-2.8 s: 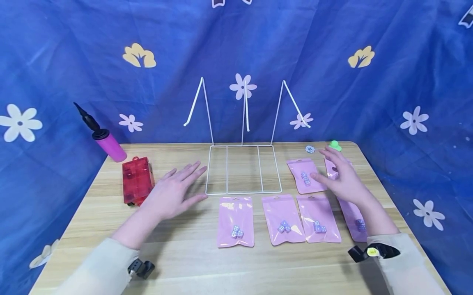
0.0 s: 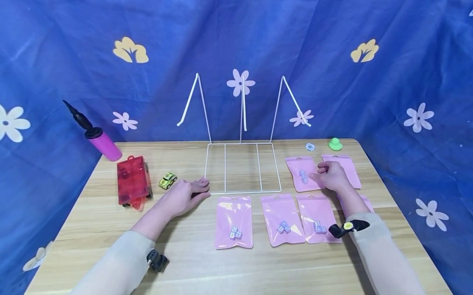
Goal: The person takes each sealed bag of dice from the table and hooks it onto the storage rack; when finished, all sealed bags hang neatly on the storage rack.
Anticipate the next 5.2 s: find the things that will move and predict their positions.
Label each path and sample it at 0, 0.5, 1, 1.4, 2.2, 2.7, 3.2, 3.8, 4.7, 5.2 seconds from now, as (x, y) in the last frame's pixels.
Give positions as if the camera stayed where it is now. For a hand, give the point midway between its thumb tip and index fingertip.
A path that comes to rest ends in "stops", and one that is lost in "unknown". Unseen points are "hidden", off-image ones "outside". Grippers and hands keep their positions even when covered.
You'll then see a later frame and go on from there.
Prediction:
pink bag of dice: (304, 174) (305, 173) (307, 169) (310, 162) (323, 152) (337, 152) (348, 149) (318, 150) (302, 143) (295, 128)
right hand: (303, 171) (302, 172) (305, 171) (309, 166) (320, 157) (335, 158) (344, 156) (316, 157) (299, 149) (292, 135)

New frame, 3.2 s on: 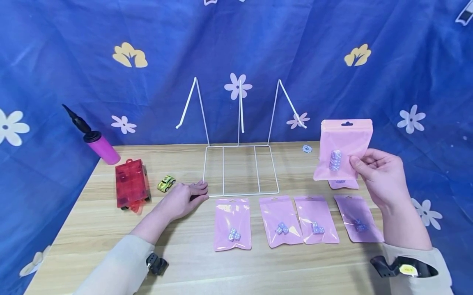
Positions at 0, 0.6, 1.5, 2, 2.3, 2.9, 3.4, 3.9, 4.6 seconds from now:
pink bag of dice: (343, 150) (314, 151) (298, 145) (292, 130) (288, 124) (286, 118) stops
right hand: (339, 157) (312, 158) (295, 151) (289, 137) (285, 130) (281, 124) (285, 122) (308, 132) (340, 154)

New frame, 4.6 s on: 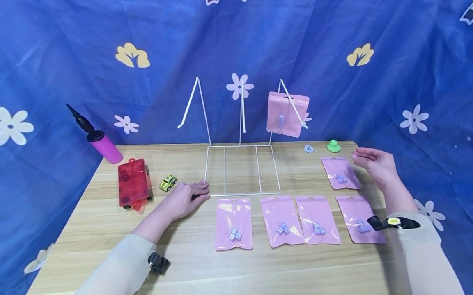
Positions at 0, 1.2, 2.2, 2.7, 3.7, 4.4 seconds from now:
pink bag of dice: (341, 173) (339, 172) (353, 159) (364, 150) hidden (274, 153)
right hand: (342, 154) (341, 171) (351, 158) (359, 147) (332, 143) (282, 151)

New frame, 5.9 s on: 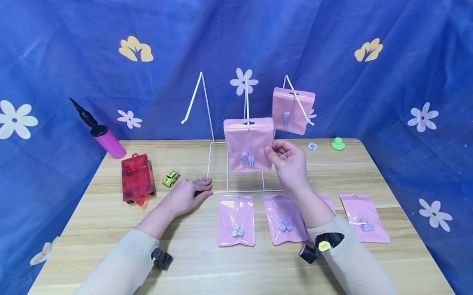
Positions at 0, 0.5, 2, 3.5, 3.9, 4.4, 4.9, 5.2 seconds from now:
pink bag of dice: (248, 145) (247, 132) (248, 114) stops
right hand: (253, 148) (250, 135) (253, 121) (335, 173) (355, 187) (360, 201) (362, 212) (362, 212)

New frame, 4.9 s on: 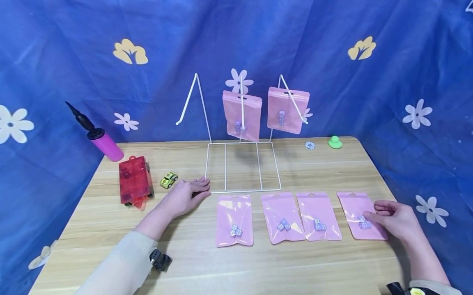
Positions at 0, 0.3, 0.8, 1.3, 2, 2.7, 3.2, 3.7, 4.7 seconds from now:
pink bag of dice: (361, 216) (360, 216) (359, 219) (359, 216) (359, 183) (345, 169) (327, 163) (289, 159) (204, 154)
right hand: (360, 209) (359, 210) (358, 211) (357, 209) (362, 183) (348, 168) (332, 161) (294, 158) (216, 154)

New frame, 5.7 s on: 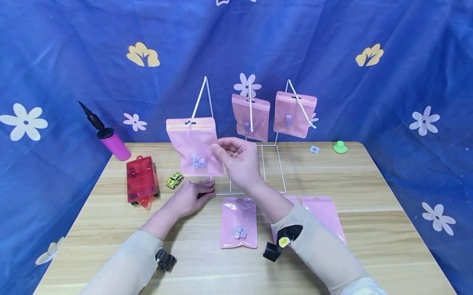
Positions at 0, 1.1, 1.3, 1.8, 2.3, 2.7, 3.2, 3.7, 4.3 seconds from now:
pink bag of dice: (195, 147) (201, 119) (202, 118) (203, 115) stops
right hand: (200, 146) (202, 119) (203, 117) (209, 122) (228, 146) (264, 161) (300, 175) (318, 195) (325, 215)

